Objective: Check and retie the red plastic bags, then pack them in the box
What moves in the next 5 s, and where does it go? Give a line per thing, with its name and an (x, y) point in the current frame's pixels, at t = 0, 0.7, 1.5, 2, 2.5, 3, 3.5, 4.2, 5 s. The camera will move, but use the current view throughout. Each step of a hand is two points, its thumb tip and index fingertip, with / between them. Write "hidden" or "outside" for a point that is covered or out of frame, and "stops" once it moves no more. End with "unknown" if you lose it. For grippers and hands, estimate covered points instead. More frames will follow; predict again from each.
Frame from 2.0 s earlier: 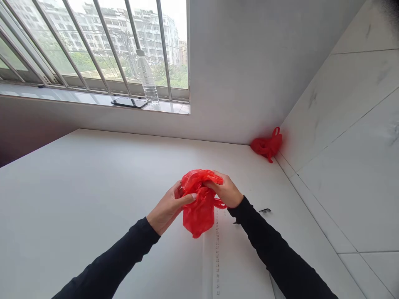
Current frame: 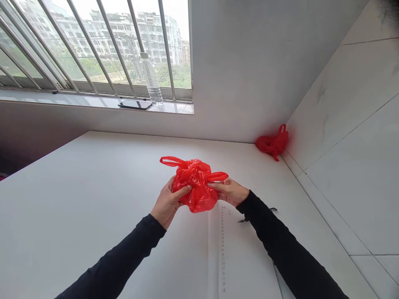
red plastic bag: (196, 185) (196, 180) (200, 187) (199, 193) (198, 197) (199, 198) (198, 200) (200, 192) (196, 184)
left hand: (193, 184)/(190, 175) (197, 189)/(189, 169) (183, 181)/(184, 177) (191, 184)/(193, 181) (191, 190)/(193, 175) (195, 184)/(196, 183) (198, 185)/(196, 182) (197, 189)/(197, 187) (193, 181)/(196, 181)
right hand: (206, 183)/(201, 182) (206, 186)/(203, 175) (210, 184)/(209, 185) (205, 188)/(200, 186) (208, 176)/(198, 177) (203, 183)/(204, 183) (202, 183)/(201, 185) (210, 173)/(205, 172) (205, 190)/(203, 171)

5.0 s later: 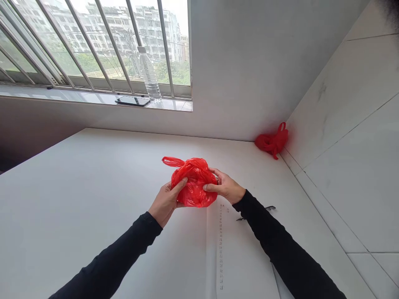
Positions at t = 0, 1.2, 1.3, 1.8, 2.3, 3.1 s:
red plastic bag: (194, 183) (190, 180) (191, 180) (192, 183) (201, 181) (199, 192)
left hand: (190, 179)/(194, 179) (197, 187)/(198, 187) (197, 187)/(198, 189) (196, 186)/(197, 183) (186, 180)/(188, 189) (186, 186)/(183, 190)
right hand: (203, 188)/(201, 169) (204, 194)/(199, 176) (204, 192)/(199, 177) (201, 192)/(199, 180) (209, 182)/(210, 175) (210, 171)/(206, 178)

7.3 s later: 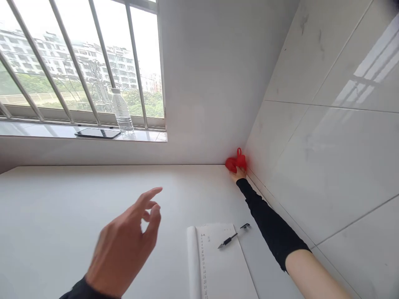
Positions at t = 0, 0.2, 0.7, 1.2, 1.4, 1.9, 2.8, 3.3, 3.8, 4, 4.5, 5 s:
red plastic bag: (236, 163) (232, 164) (181, 213) (182, 206) (186, 212) (183, 212) (184, 219) (185, 218) (182, 225) (181, 226) (192, 211) (195, 210)
left hand: (157, 210)/(157, 194) (169, 212)/(173, 200) (167, 216)/(169, 199) (155, 205)/(155, 200) (173, 210)/(170, 205) (163, 207)/(160, 207) (169, 215)/(154, 211) (175, 209)/(164, 216) (173, 205)/(164, 215) (173, 206)/(167, 206) (165, 209)/(163, 190) (165, 214)/(175, 206)
right hand: (232, 162)/(235, 161) (225, 168)/(226, 165) (189, 197)/(189, 197) (211, 189)/(210, 188) (202, 196)/(203, 190) (210, 190)/(202, 186) (195, 226)/(190, 222) (202, 208)/(198, 207) unknown

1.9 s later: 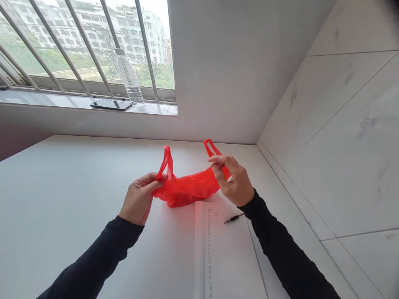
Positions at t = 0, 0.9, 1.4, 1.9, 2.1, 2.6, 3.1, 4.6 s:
red plastic bag: (187, 187) (190, 193) (190, 192) (186, 199) (186, 199) (197, 186) (200, 186) (181, 225)
left hand: (168, 180)/(165, 179) (173, 188)/(158, 182) (179, 183)/(170, 188) (177, 179)/(169, 187) (177, 179)/(173, 179) (168, 181)/(168, 163) (169, 187)/(179, 180) (189, 189)/(181, 209)
right hand: (217, 167)/(209, 163) (201, 199)/(196, 195) (208, 184)/(204, 182) unknown

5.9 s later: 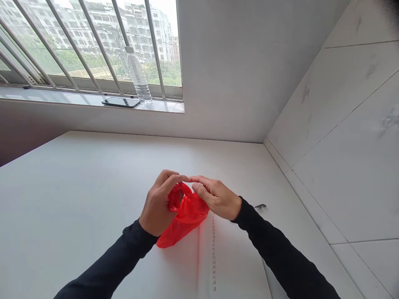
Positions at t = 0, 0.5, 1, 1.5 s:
red plastic bag: (184, 215) (184, 213) (182, 192) (190, 178)
left hand: (176, 192)/(189, 185) (183, 187)/(195, 174) (165, 169)/(171, 168) (164, 166)/(171, 173)
right hand: (192, 186)/(183, 184) (197, 181)/(197, 183) (213, 167)/(212, 168) (215, 171)/(212, 170)

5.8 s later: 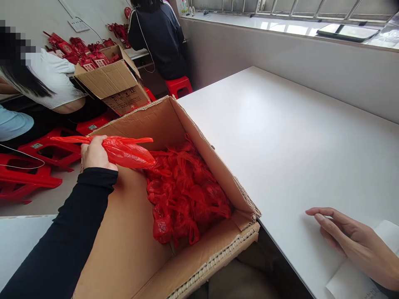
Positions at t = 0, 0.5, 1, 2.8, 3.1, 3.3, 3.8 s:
red plastic bag: (127, 153) (142, 164) (147, 164) hidden hidden (142, 162) (142, 163)
left hand: (104, 135)/(97, 140) (136, 144)/(137, 148) (158, 158)/(156, 160) unknown

